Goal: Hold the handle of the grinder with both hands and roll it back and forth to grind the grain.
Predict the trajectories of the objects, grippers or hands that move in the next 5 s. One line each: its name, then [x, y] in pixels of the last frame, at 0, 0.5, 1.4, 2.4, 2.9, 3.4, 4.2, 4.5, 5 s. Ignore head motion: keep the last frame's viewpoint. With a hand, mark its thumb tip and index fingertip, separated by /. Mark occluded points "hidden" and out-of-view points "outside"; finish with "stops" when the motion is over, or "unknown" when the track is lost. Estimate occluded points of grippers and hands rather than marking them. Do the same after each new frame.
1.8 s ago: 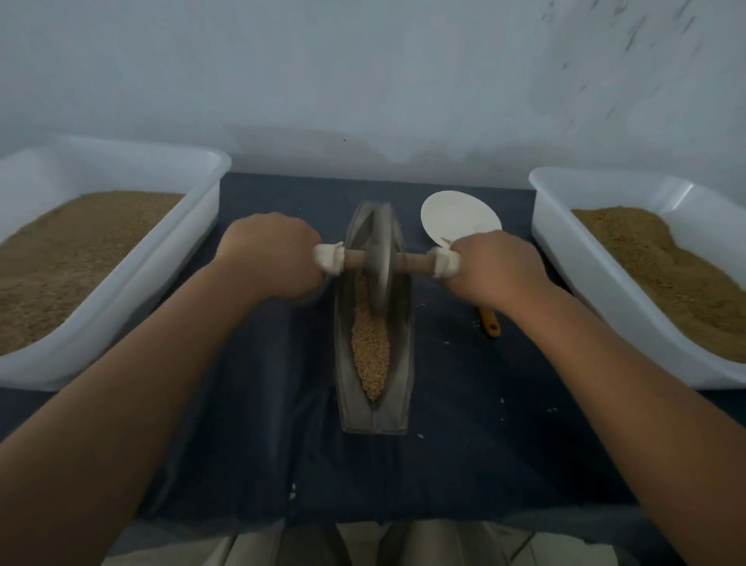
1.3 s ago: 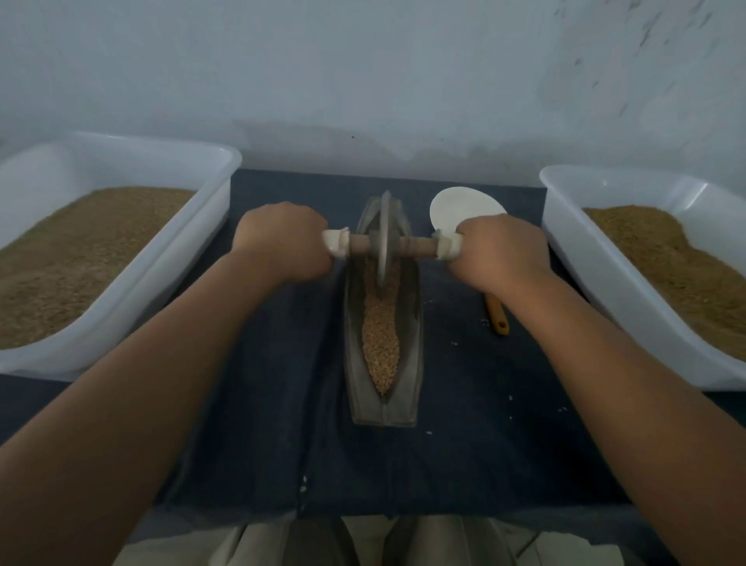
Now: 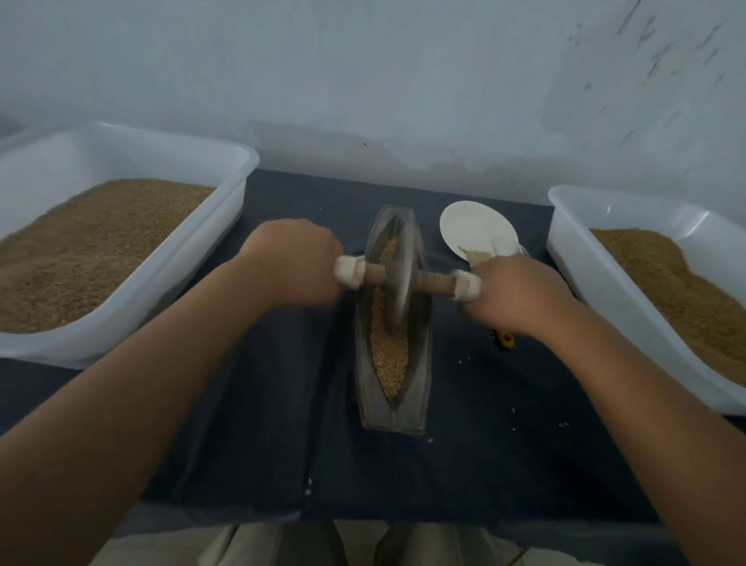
metal grinding wheel with white-wrapped handles: [402, 278] [405, 259] [395, 301] [394, 298] [403, 272] [401, 252] [398, 310] [399, 250] [398, 269]
left hand: [338, 281]/[318, 276] [348, 258]/[332, 251] [336, 300]/[306, 301] [336, 301]/[307, 297] [344, 268]/[322, 266] [346, 254]/[326, 257] [328, 316]/[302, 311] [350, 258]/[326, 255] [342, 275]/[318, 273]
right hand: [460, 292]/[481, 301] [455, 273]/[470, 283] [463, 306]/[487, 317] [469, 308]/[487, 317] [457, 276]/[472, 289] [453, 257]/[475, 272] [473, 333]/[477, 330] [455, 265]/[474, 272] [455, 277]/[478, 287]

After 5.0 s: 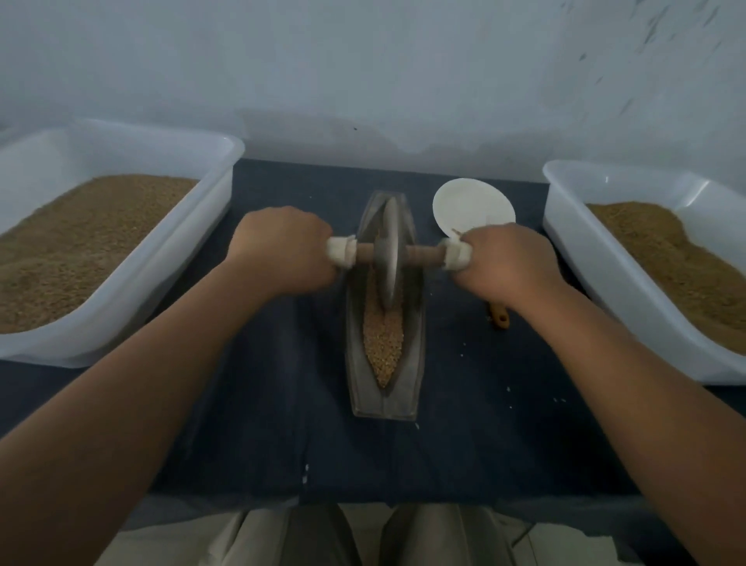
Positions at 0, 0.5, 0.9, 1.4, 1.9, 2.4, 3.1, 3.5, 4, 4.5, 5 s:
metal grinding wheel with white-wrapped handles: [390, 253] [393, 284] [391, 266] [387, 242] [385, 237] [386, 254] [385, 233] [390, 274] [397, 289] [385, 281] [395, 258]
left hand: [334, 262]/[310, 261] [324, 291]/[296, 286] [330, 273]/[309, 268] [341, 248]/[312, 254] [346, 240]/[316, 246] [333, 261]/[310, 260] [336, 245]/[316, 247] [325, 281]/[301, 279] [323, 292]/[301, 284] [317, 298]/[296, 297] [331, 263]/[313, 257]
right hand: [449, 260]/[472, 269] [461, 299]/[481, 304] [454, 273]/[475, 284] [444, 238]/[471, 257] [447, 238]/[472, 253] [448, 261]/[476, 271] [452, 234]/[471, 248] [455, 284]/[478, 294] [464, 303]/[481, 313] [461, 287]/[484, 294] [450, 267]/[470, 281]

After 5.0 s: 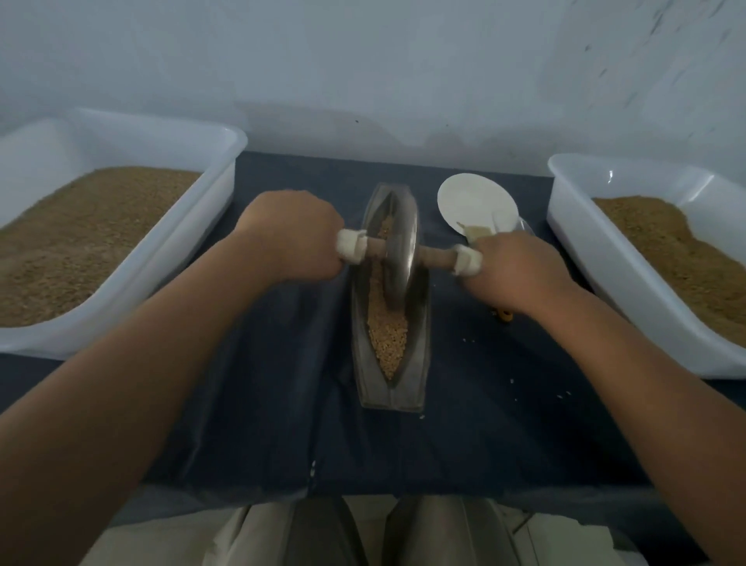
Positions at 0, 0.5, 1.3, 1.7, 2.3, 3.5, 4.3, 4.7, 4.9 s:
metal grinding wheel with white-wrapped handles: [401, 252] [398, 229] [397, 280] [394, 227] [397, 227] [395, 229] [389, 279] [398, 233] [399, 285]
left hand: [336, 257]/[318, 251] [344, 233]/[319, 234] [327, 280]/[300, 279] [348, 229]/[319, 235] [346, 232]/[322, 235] [342, 235]/[320, 239] [331, 281]/[296, 288] [340, 236]/[317, 239] [316, 289]/[301, 283]
right hand: [456, 261]/[475, 275] [446, 230]/[469, 248] [463, 289]/[491, 300] [450, 223]/[477, 242] [449, 227]/[476, 247] [450, 229]/[476, 246] [464, 284]/[491, 284] [450, 234]/[478, 249] [466, 287]/[492, 294]

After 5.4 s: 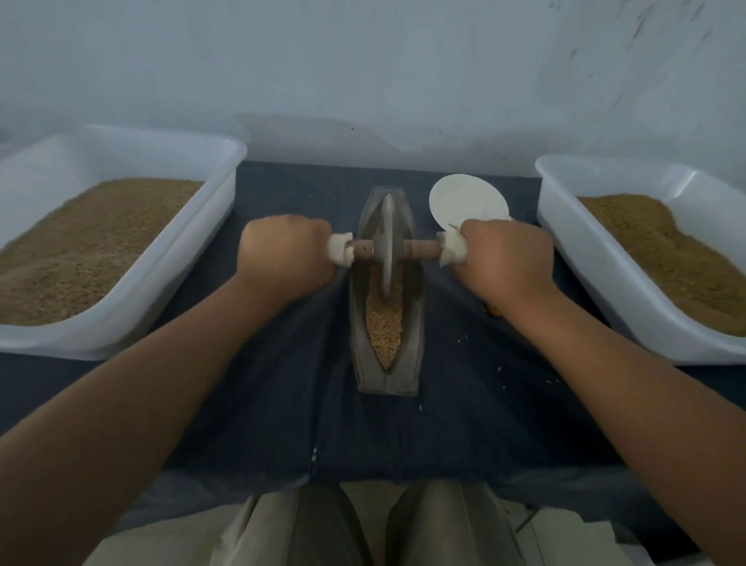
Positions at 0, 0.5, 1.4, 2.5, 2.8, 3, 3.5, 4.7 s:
metal grinding wheel with white-wrapped handles: [387, 249] [390, 228] [387, 281] [387, 278] [389, 227] [393, 258] [392, 238] [387, 239]
left hand: [331, 250]/[308, 257] [340, 228]/[317, 236] [321, 285]/[298, 284] [324, 288]/[298, 286] [342, 230]/[319, 236] [333, 256]/[309, 258] [339, 239]/[316, 244] [333, 244]/[313, 250]
right hand: [445, 250]/[475, 256] [439, 231]/[470, 240] [453, 287]/[483, 288] [458, 282]/[484, 285] [440, 226]/[467, 243] [446, 257]/[475, 269] [441, 235]/[471, 250] [443, 238]/[473, 252]

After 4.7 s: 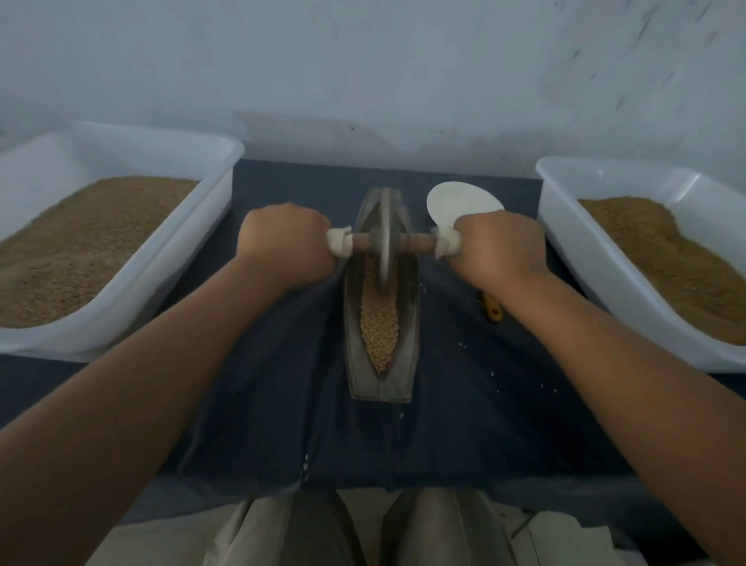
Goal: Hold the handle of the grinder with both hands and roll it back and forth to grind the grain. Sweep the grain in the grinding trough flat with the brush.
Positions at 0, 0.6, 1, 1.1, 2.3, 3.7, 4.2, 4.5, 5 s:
metal grinding wheel with white-wrapped handles: [385, 242] [387, 241] [385, 246] [388, 232] [389, 228] [363, 270] [357, 269] [358, 269] [350, 241]
orange-handled brush: [491, 306] [491, 306] [491, 306] [491, 306] [491, 306] [467, 230] [466, 235] [466, 240] [465, 249]
left hand: [330, 246]/[309, 252] [331, 245]/[312, 246] [330, 251]/[306, 253] [337, 234]/[314, 239] [336, 231]/[315, 233] [314, 293]/[304, 293] [314, 291]/[302, 295] [315, 290]/[301, 296] [314, 277]/[300, 289]
right hand: [441, 241]/[471, 255] [443, 241]/[471, 257] [438, 245]/[467, 261] [432, 229]/[463, 248] [439, 234]/[461, 245] [454, 248]/[461, 218] unknown

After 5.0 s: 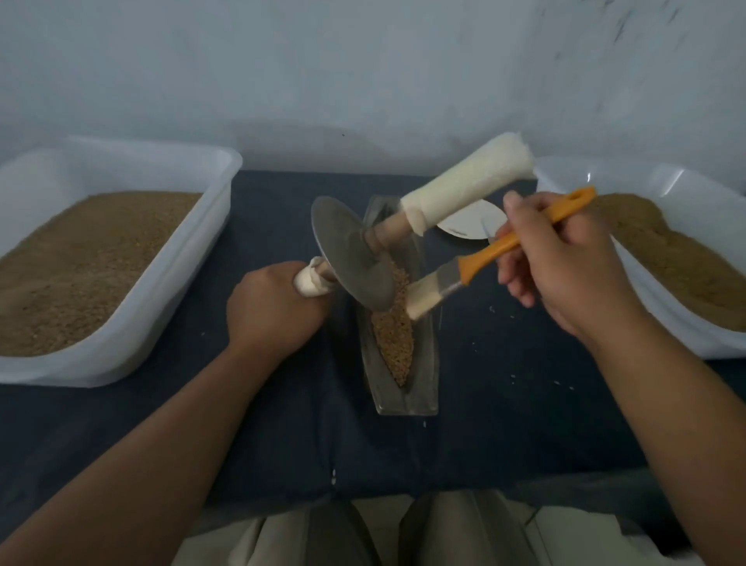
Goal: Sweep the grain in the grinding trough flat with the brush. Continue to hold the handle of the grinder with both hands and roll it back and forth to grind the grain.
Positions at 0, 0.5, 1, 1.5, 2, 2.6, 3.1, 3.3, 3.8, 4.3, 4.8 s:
metal grinding wheel with white-wrapped handles: [359, 249] [360, 245] [362, 248] [363, 245] [362, 246] [365, 253] [382, 276] [388, 291] [393, 270] [395, 249] [392, 243]
orange-handled brush: [490, 253] [445, 280] [431, 292] [442, 283] [484, 278] [501, 297] [519, 322] stops
left hand: [325, 286]/[310, 299] [326, 283]/[310, 298] [326, 281]/[310, 297] [325, 281]/[310, 296] [326, 282]/[311, 296] [327, 281]/[311, 298] [332, 291]/[309, 308] [328, 297]/[304, 306] [328, 282]/[312, 284] [341, 259]/[322, 259] [336, 252]/[319, 251]
right hand: [508, 193]/[498, 234] [439, 228]/[447, 263] [423, 246]/[442, 279] [440, 241]/[452, 272] [505, 243]/[495, 270] [511, 322]/[485, 290] [469, 295]/[470, 201] [463, 297]/[474, 281] [456, 271]/[483, 278] [454, 254]/[471, 262] [451, 249]/[465, 253]

